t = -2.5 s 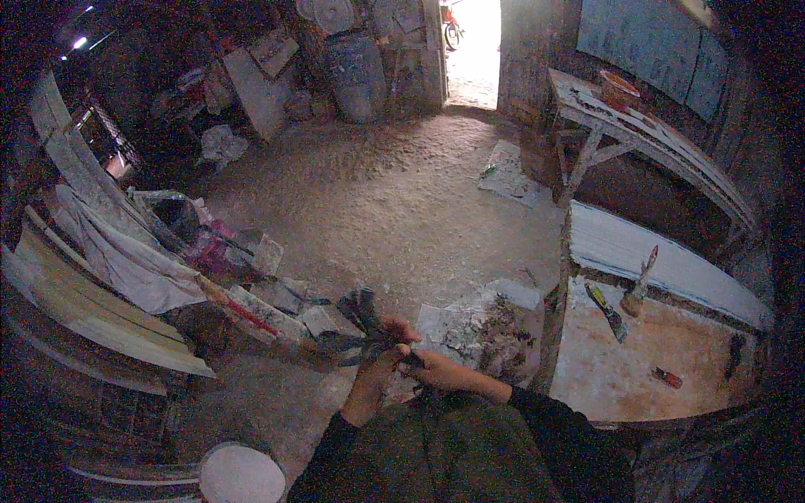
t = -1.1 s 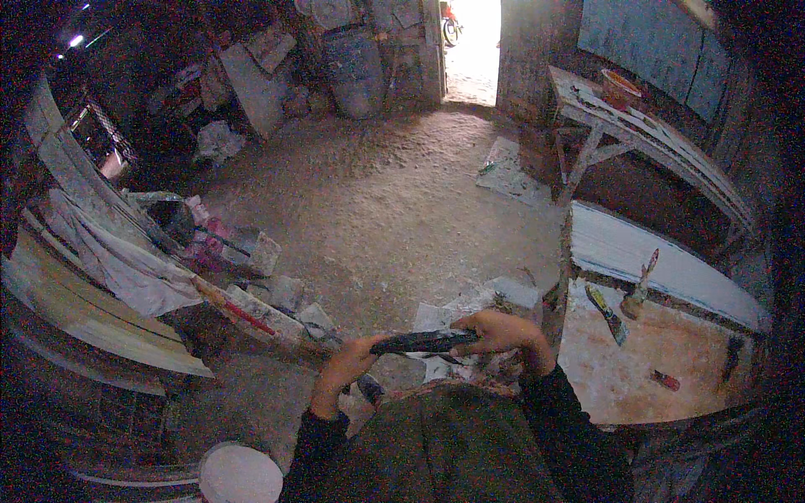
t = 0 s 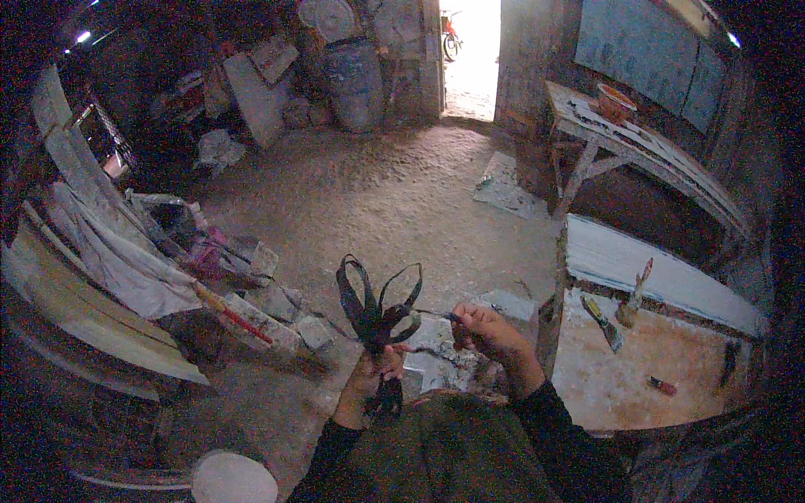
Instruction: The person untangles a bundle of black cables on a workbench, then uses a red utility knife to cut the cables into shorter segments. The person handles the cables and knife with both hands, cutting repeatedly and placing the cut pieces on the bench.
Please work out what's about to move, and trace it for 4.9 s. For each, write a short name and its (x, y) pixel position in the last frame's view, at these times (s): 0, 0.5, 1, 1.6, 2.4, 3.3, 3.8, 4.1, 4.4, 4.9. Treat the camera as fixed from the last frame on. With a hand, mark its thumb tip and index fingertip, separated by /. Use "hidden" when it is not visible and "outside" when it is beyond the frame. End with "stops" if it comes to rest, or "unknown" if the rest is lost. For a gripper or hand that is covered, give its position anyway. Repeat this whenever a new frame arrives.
bundle of black strips: (375, 327) (412, 329) (422, 336) (424, 338) (378, 327) (345, 358) (405, 371) (411, 366) (388, 353) (384, 343)
left hand: (400, 359)/(402, 351) (427, 366)/(427, 355) (428, 380)/(430, 372) (428, 380)/(434, 374) (405, 343)/(416, 352) (340, 343)/(351, 336) (409, 376)/(406, 340) (410, 378)/(408, 336) (380, 354)/(382, 327) (395, 347)/(392, 338)
right hand: (460, 317)/(454, 326) (452, 323)/(440, 313) (451, 322)/(461, 312) (459, 312)/(472, 303) (428, 350)/(425, 290) (389, 372)/(388, 364) (421, 370)/(428, 369) (418, 371)/(425, 366) (416, 346)/(419, 337) (409, 335)/(408, 334)

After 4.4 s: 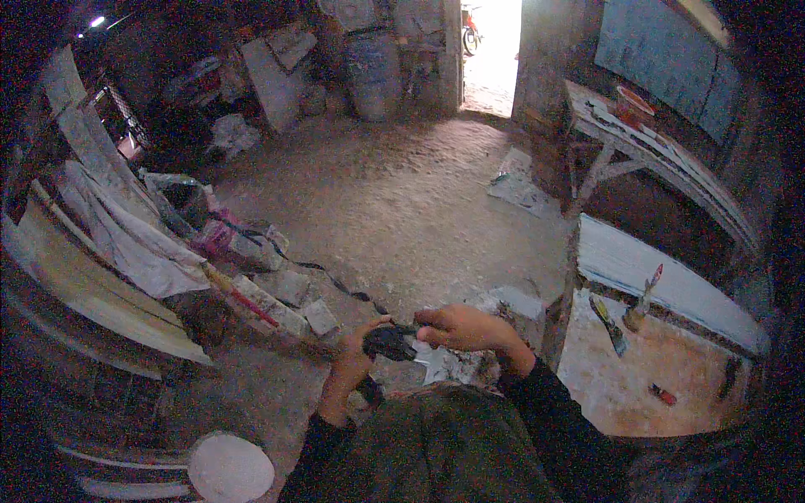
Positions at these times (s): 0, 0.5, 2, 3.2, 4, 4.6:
bundle of black strips: (387, 343) (384, 333) (328, 338) (242, 299) (254, 295) (260, 255)
left hand: (380, 343)/(384, 317) (396, 337)/(393, 328) (338, 332)/(353, 336) (231, 284)/(241, 288) (289, 296)/(284, 262) (276, 259)/(285, 247)
right hand: (415, 337)/(419, 329) (409, 326)/(408, 325) (363, 365)/(349, 329) (302, 313)/(295, 300) (272, 297)/(281, 290) (293, 257)/(291, 250)

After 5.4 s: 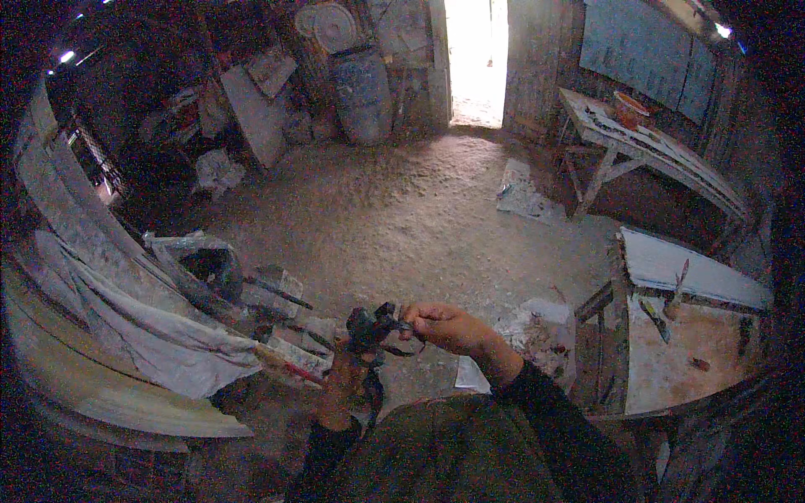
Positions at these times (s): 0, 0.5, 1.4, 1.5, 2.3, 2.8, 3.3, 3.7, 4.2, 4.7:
bundle of black strips: (369, 334) (355, 337) (338, 346) (339, 347) (357, 343) (387, 356) (364, 355) (322, 326) (321, 326) (330, 309)
left hand: (361, 338)/(371, 326) (360, 328)/(367, 315) (333, 350)/(339, 334) (335, 350)/(341, 335) (350, 359)/(355, 345) (381, 374)/(388, 362) (368, 369)/(371, 356) (373, 336)/(372, 323) (333, 340)/(327, 327) (342, 329)/(336, 315)
right hand: (413, 326)/(405, 332) (406, 337)/(400, 338) (414, 335)/(418, 325) (414, 336)/(419, 328) (415, 357)/(410, 350) (422, 353)/(416, 346) (446, 344)/(433, 313) (618, 326)/(620, 323) (693, 366)/(698, 367) (695, 366)/(699, 364)

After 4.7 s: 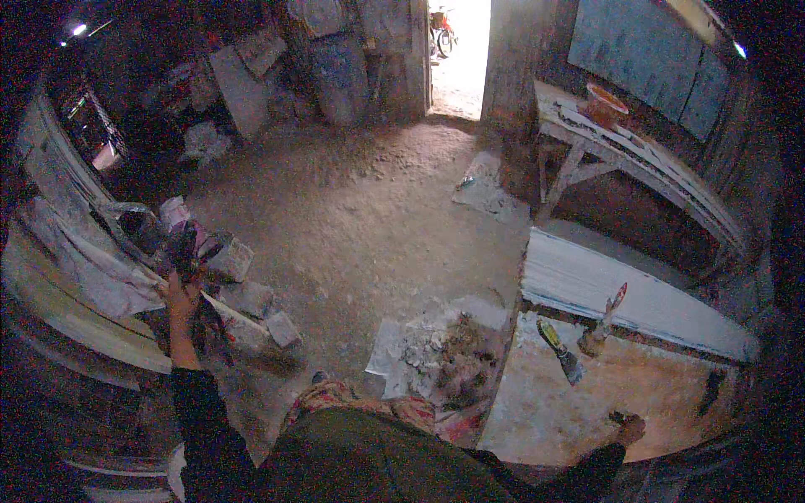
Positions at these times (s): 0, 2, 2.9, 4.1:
bundle of black strips: (187, 258) (235, 334) (254, 349) (236, 290)
red-handled knife: (621, 420) (220, 302) (253, 295) (296, 293)
left hand: (192, 273)/(193, 264) (242, 337)/(245, 322) (251, 352)/(257, 340) (231, 307)/(243, 304)
right hand: (629, 421)/(634, 420) (241, 327)/(262, 316) (276, 313)/(302, 310) (325, 318)/(349, 320)

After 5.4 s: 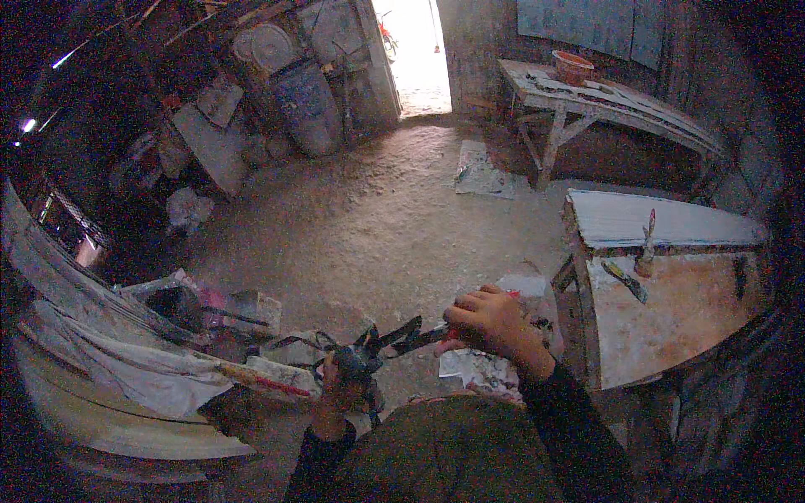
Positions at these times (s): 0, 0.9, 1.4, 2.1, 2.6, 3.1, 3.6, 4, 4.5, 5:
bundle of black strips: (361, 360) (377, 360) (365, 359) (379, 360) (362, 358) (367, 357) (371, 360) (373, 360) (354, 349) (383, 328)
red-handled knife: (443, 333) (433, 322) (427, 320) (420, 326) (422, 308) (420, 322) (431, 318) (438, 324) (564, 261) (628, 299)
left hand: (358, 363)/(362, 348) (389, 373)/(397, 367) (389, 368)/(396, 366) (390, 368)/(399, 369) (389, 366)/(403, 368) (389, 361)/(398, 363) (392, 363)/(404, 369) (399, 368)/(408, 377) (357, 358)/(372, 360) (386, 357)/(397, 358)
right hand: (443, 346)/(461, 318) (430, 343)/(457, 324) (430, 344)/(454, 326) (421, 352)/(438, 325) (425, 339)/(449, 317) (424, 345)/(446, 325) (433, 337)/(459, 320) (440, 338)/(467, 321) (562, 274)/(574, 272) (634, 307)/(639, 305)

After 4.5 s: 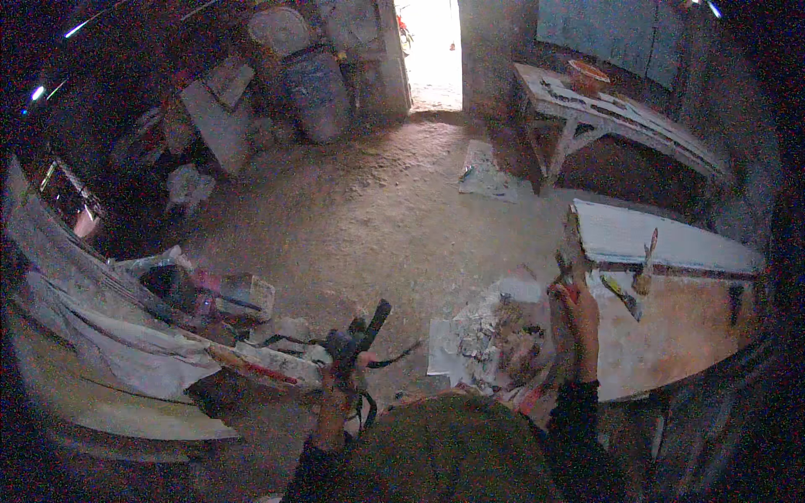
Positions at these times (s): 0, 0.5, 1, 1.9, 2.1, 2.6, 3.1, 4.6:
bundle of black strips: (350, 346) (380, 328) (376, 368) (248, 337) (240, 349) (275, 353) (235, 341) (239, 314)
red-handled knife: (566, 277) (623, 317) (634, 323) hidden hidden hidden hidden hidden
long black strip: hidden hidden hidden (234, 298) (236, 293) (247, 329) (240, 294) (193, 283)
left hand: (352, 356)/(366, 358) (381, 356)/(392, 358) (408, 368)/(420, 373) (279, 339)/(285, 339) (267, 352)/(273, 350) (274, 364)/(278, 362) (243, 338)/(245, 337) (236, 308)/(220, 309)
right hand: (562, 287)/(573, 286) (627, 324)/(633, 323) (469, 330)/(466, 294) (241, 282)/(230, 298) (239, 273)/(230, 279) (234, 315)/(228, 330) (249, 300)/(245, 300) (195, 285)/(195, 286)

